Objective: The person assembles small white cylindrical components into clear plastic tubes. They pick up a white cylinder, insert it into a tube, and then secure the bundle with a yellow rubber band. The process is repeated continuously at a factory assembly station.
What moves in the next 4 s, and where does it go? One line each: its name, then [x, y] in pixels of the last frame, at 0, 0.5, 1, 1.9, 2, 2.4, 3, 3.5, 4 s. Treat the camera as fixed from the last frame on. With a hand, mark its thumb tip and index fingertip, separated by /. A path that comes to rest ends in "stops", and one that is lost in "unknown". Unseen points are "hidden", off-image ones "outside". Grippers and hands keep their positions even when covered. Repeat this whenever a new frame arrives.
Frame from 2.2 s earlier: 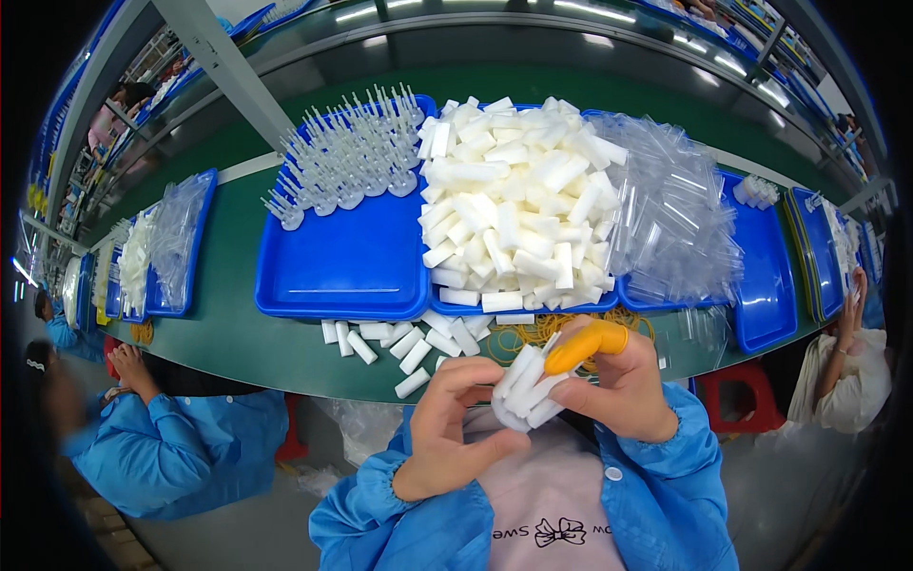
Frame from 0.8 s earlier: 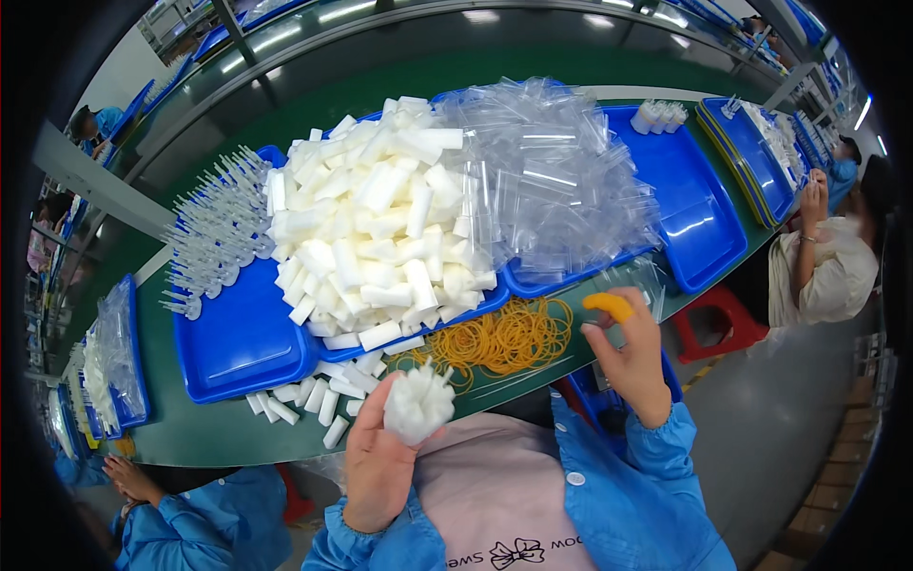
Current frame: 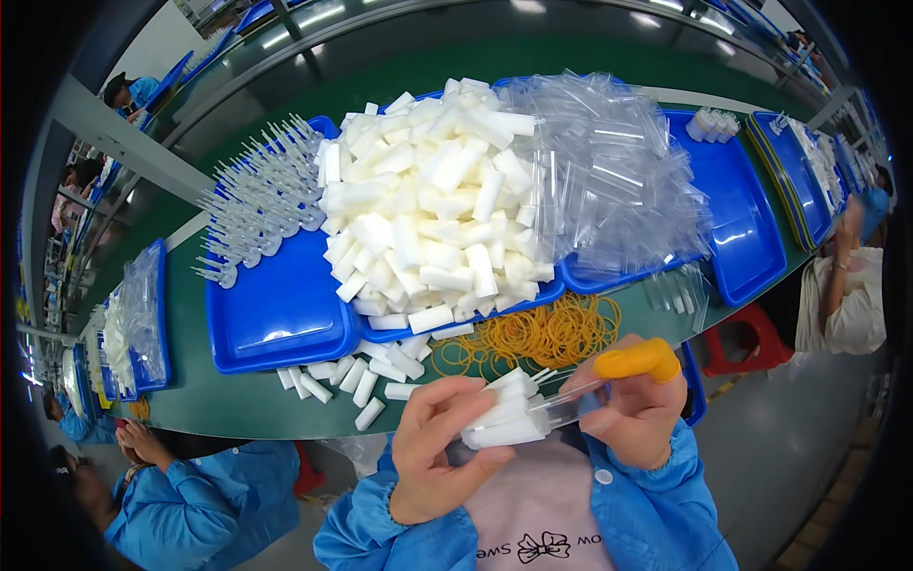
pronged holder with white foam cylinders: [502, 413] [497, 415] [490, 414] [497, 418] [499, 414] [489, 401] [492, 392] [472, 385] [468, 385]
clear plastic sleeve: [549, 410] [547, 415] [544, 411] [540, 420] [533, 418] [526, 411] [505, 409] hidden hidden
clear plastic sleeve: hidden hidden hidden hidden hidden hidden hidden [653, 296] [626, 305]
left hand: [513, 450]/[490, 396] [509, 452]/[483, 400] [498, 446]/[474, 401] [505, 451]/[478, 399] [497, 451]/[462, 384] [474, 440]/[453, 389] [475, 430]/[451, 388] [450, 419]/[430, 375] [451, 423]/[429, 380]
right hand: [574, 433]/[600, 365] [564, 440]/[597, 375] [548, 439]/[578, 380] [558, 439]/[584, 379] [560, 432]/[589, 374] [572, 397]/[581, 368] [567, 397]/[571, 358] [632, 314]/[635, 302] [637, 315]/[644, 305]

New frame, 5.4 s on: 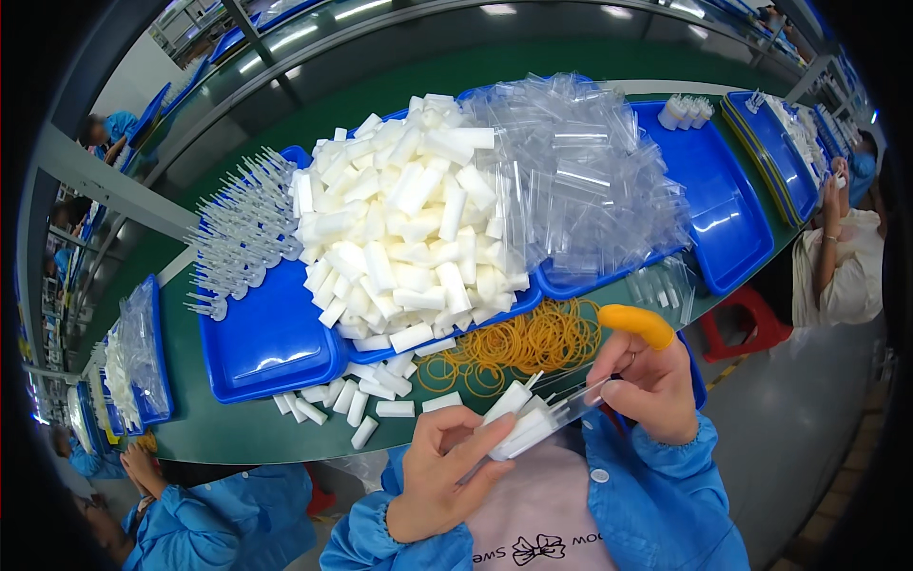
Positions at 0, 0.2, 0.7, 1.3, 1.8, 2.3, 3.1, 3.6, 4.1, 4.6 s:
pronged holder with white foam cylinders: [516, 421] [516, 422] [516, 429] [488, 409] [491, 423] [496, 423] [465, 408] [463, 412] [526, 436] [526, 430]
clear plastic sleeve: [565, 410] [557, 420] [559, 415] [527, 409] [519, 435] hidden hidden hidden hidden hidden
clear plastic sleeve: hidden hidden hidden hidden hidden hidden [670, 306] [668, 338] [601, 392] [565, 415]
left hand: [512, 466]/[503, 419] [509, 466]/[503, 423] [505, 470]/[505, 434] [487, 451]/[455, 406] [482, 468]/[457, 422] [489, 467]/[457, 423] [446, 440]/[417, 407] [449, 444]/[423, 409] [502, 478]/[487, 429] [515, 471]/[501, 418]
right hand: [602, 392]/[602, 314] [607, 399]/[608, 315] [598, 399]/[601, 325] [573, 404]/[568, 361] [557, 435]/[556, 417] [548, 442]/[546, 415] [669, 328]/[684, 313] [665, 353]/[673, 309] [622, 399]/[617, 365] [608, 414]/[608, 354]

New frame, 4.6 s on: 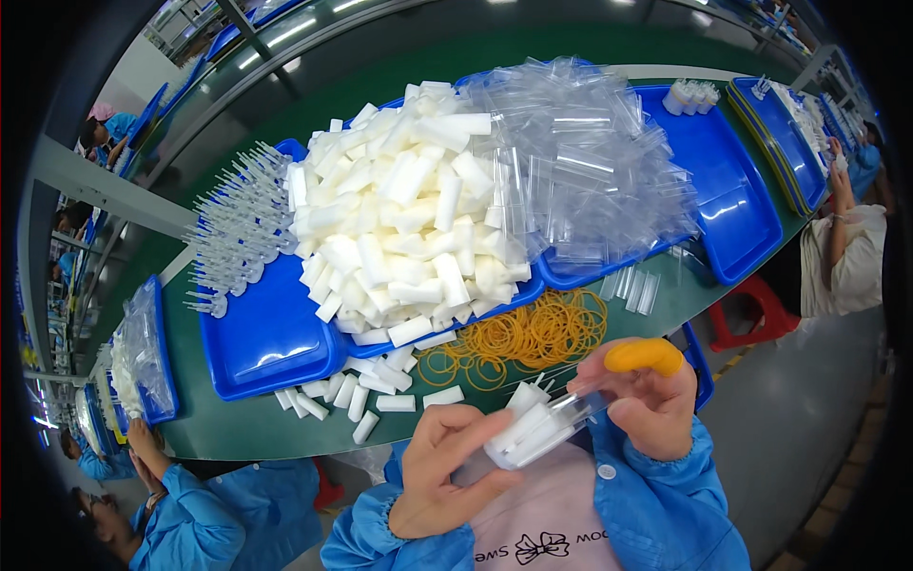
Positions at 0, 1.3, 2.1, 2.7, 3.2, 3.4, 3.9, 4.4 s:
pronged holder with white foam cylinders: [526, 427] [507, 403] [522, 412] [486, 397] [482, 396] [510, 396] [522, 405] [528, 407]
clear plastic sleeve: [566, 414] [544, 404] [532, 422] hidden hidden hidden hidden hidden
clear plastic sleeve: [648, 294] [648, 294] [648, 294] [648, 294] [670, 306] [635, 342] [576, 384] [561, 396]
left hand: [515, 469]/[500, 415] [501, 447]/[479, 404] [506, 454]/[486, 404] [457, 432]/[442, 384] [457, 428]/[439, 384] [492, 439]/[466, 393] [511, 449]/[487, 402] [515, 454]/[526, 409]
right hand: [611, 413]/[611, 350] [591, 405]/[586, 369] [561, 431]/[564, 402] [645, 309]/[662, 276] [659, 317]/[670, 284] [643, 343]/[647, 306] [598, 382]/[605, 333] [591, 393]/[595, 342]

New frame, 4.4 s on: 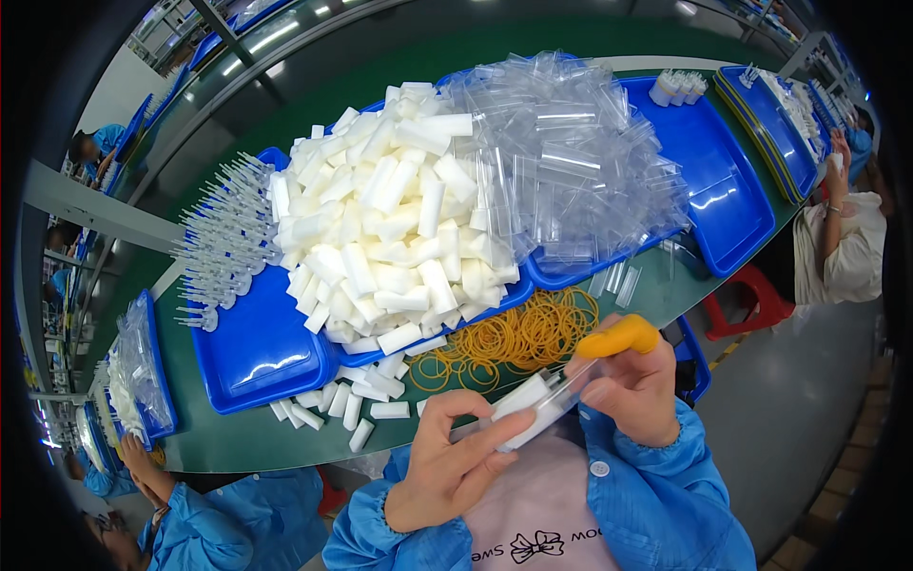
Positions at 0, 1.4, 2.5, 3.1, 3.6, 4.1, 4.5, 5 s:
pronged holder with white foam cylinders: [522, 411] [524, 412] [465, 385] [503, 391] [520, 399] [531, 400] [526, 402] [518, 386]
clear plastic sleeve: [553, 401] [533, 422] hidden hidden hidden hidden hidden hidden
clear plastic sleeve: [628, 287] [628, 287] [628, 287] [632, 332] [582, 373] [571, 378] [560, 377] [555, 372]
left hand: [511, 458]/[519, 414] [508, 456]/[478, 412] [428, 422]/[415, 374] [484, 436]/[454, 393] [506, 440]/[479, 399] [516, 447]/[519, 404] [517, 444]/[510, 393] [507, 423]/[474, 383]
right hand: [584, 397]/[587, 344] [553, 426]/[566, 404] [629, 300]/[646, 271] [623, 339]/[634, 280] [558, 398]/[604, 328] [559, 408]/[589, 335] [554, 402]/[567, 329] [553, 412]/[610, 287]

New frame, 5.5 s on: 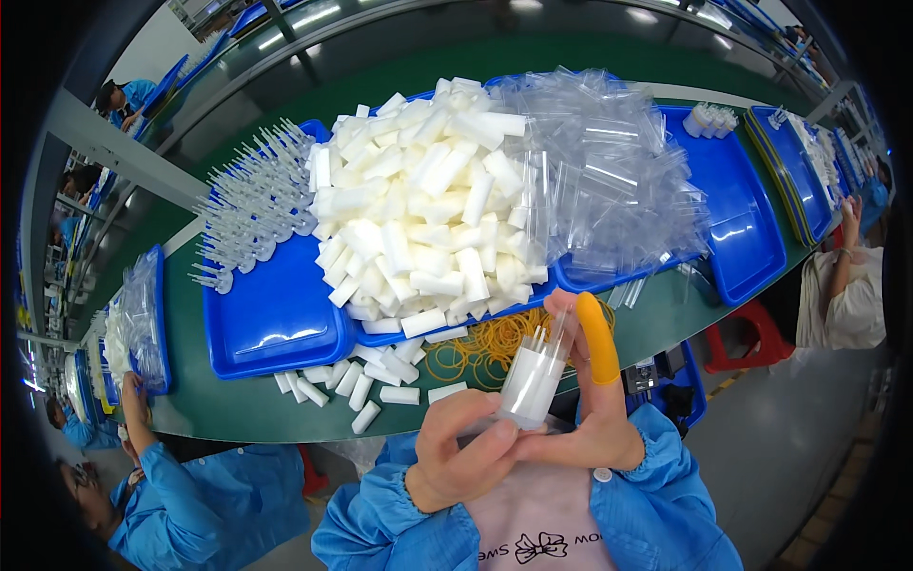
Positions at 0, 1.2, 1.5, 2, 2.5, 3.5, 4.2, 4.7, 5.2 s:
pronged holder with white foam cylinders: [531, 385] [505, 413] [494, 424] [341, 412] [411, 413] [477, 427] [427, 416] [487, 417] [411, 397]
yellow rubber band: hidden hidden hidden [445, 364] [436, 369] [498, 434] [488, 434] [452, 417] [422, 402]
left hand: [528, 428]/[510, 414] [484, 405]/[533, 383] [481, 421]/[514, 382] [354, 419]/[356, 365] [455, 423]/[429, 367] [500, 452]/[501, 410] [461, 448]/[460, 381] [497, 419]/[478, 343] [431, 413]/[417, 352]
right hand: [514, 440]/[576, 300] [507, 447]/[489, 386] [497, 455]/[465, 421] [475, 371]/[473, 363] [464, 375]/[465, 357] [520, 469]/[495, 452] [582, 449]/[560, 438] [496, 435]/[493, 396] [563, 391]/[561, 374]

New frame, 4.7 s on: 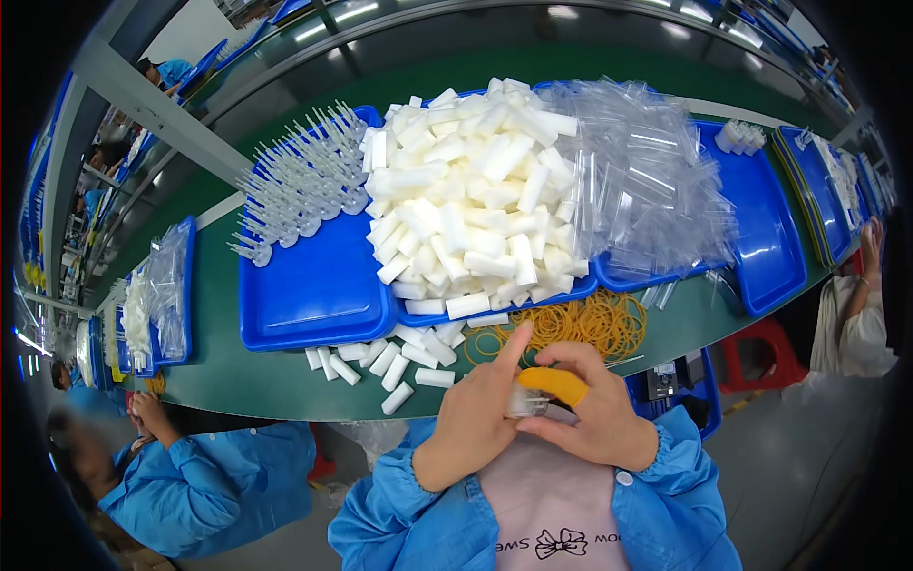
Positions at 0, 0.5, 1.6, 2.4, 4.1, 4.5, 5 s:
pronged holder with white foam cylinders: [522, 401] [452, 376] [517, 395] [520, 384] [517, 395] [507, 393] [524, 398]
yellow rubber band: [494, 396] [463, 380] [510, 403] [513, 391] [509, 404] [500, 403] [522, 412]
thin metal blade tool: [585, 373] [585, 373] [628, 332] [616, 329] [616, 336] [622, 329] [622, 322]
left hand: [529, 406]/[519, 328] [471, 391]/[462, 332] [540, 416]/[525, 348] [539, 405]/[514, 334] [544, 421]/[526, 344] [535, 418]/[509, 345] [518, 403]/[532, 355]
right hand: [530, 419]/[532, 379] [592, 385]/[592, 368] [594, 358]/[585, 341] [587, 351]/[580, 330] [579, 363]/[568, 348] [596, 351]/[584, 338] [591, 351]/[578, 336]

